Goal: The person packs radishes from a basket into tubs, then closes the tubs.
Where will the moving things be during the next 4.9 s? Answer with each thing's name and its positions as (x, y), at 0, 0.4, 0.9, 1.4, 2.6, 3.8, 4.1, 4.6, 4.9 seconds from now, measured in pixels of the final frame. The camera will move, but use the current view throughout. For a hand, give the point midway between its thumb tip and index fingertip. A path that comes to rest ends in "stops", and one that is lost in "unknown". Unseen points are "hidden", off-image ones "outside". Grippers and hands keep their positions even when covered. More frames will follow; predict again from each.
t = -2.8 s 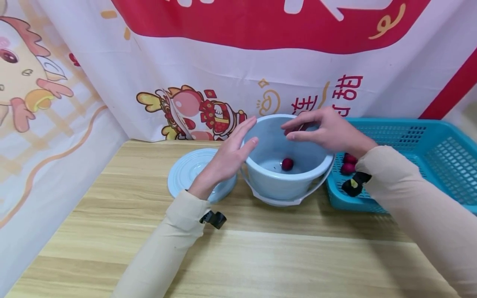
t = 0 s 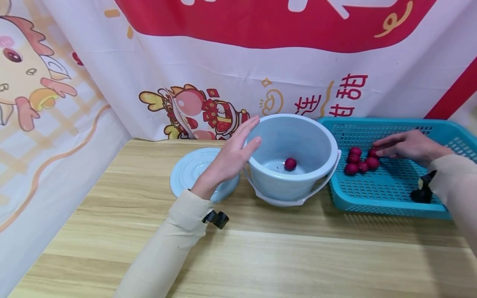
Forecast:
small red radish: (373, 153) (373, 153) (371, 140) (367, 129) (323, 111) (288, 135) (287, 137) (287, 139) (290, 151)
right hand: (371, 149) (369, 149) (367, 136) (361, 127) (322, 112) (285, 136) (284, 138) stops

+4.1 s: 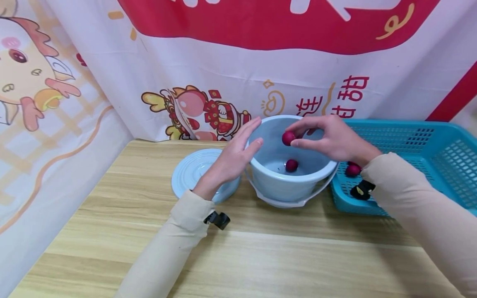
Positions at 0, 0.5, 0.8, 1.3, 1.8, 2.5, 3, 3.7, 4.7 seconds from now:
small red radish: (288, 138) (288, 140) (292, 152) (298, 173) stops
small red radish: (373, 165) (373, 165) (373, 165) (373, 165) (373, 165) (373, 165) (373, 165) (373, 164) (375, 147)
right hand: (285, 139) (286, 140) (286, 141) (287, 143) (304, 127) (355, 131) (365, 145) (369, 158) (366, 145)

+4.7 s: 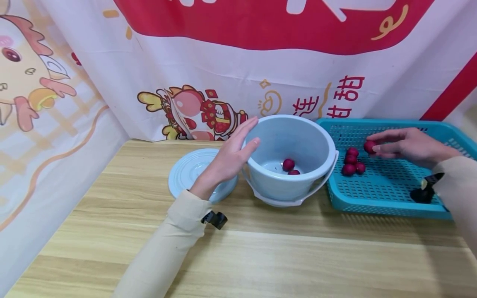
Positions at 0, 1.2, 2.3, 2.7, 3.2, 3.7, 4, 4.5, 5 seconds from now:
small red radish: (370, 147) (343, 121) (294, 133) (289, 142) (291, 141) (292, 144) (292, 145) hidden hidden
right hand: (362, 144) (339, 119) (290, 132) (286, 141) (288, 140) (288, 142) (289, 143) (289, 144) (299, 133)

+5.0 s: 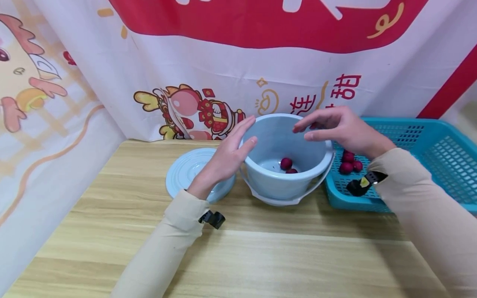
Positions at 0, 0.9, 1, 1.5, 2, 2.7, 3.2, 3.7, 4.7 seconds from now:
small red radish: (357, 166) (357, 166) (357, 166) (357, 166) (358, 166) (360, 161) (360, 144) (345, 125) (296, 123)
right hand: (296, 131) (350, 139) (353, 142) (354, 155) (352, 160) (356, 158) (353, 140) (340, 122) (291, 122)

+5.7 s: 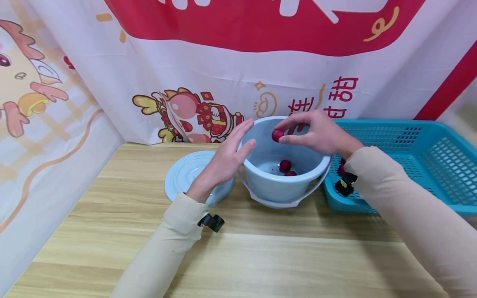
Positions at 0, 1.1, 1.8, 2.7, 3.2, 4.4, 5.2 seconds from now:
small red radish: (278, 135) (273, 170) hidden hidden hidden hidden hidden
right hand: (275, 135) (275, 136) (276, 134) (328, 123) (343, 139) (344, 154) (344, 158)

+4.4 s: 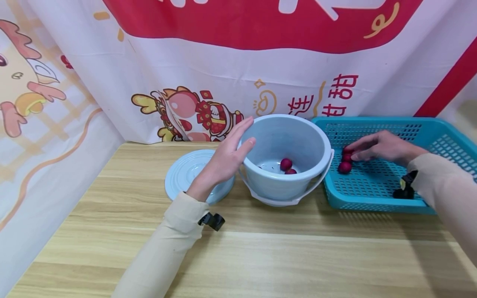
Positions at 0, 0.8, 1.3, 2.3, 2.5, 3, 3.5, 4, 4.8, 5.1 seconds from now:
small red radish: (347, 156) (348, 156) (348, 146) (344, 118) (333, 112) (306, 114) (286, 122) (281, 131) (280, 137) (280, 137)
right hand: (344, 152) (344, 156) (344, 143) (340, 116) (332, 111) (305, 111) (284, 121) (278, 130) (277, 136) (277, 136)

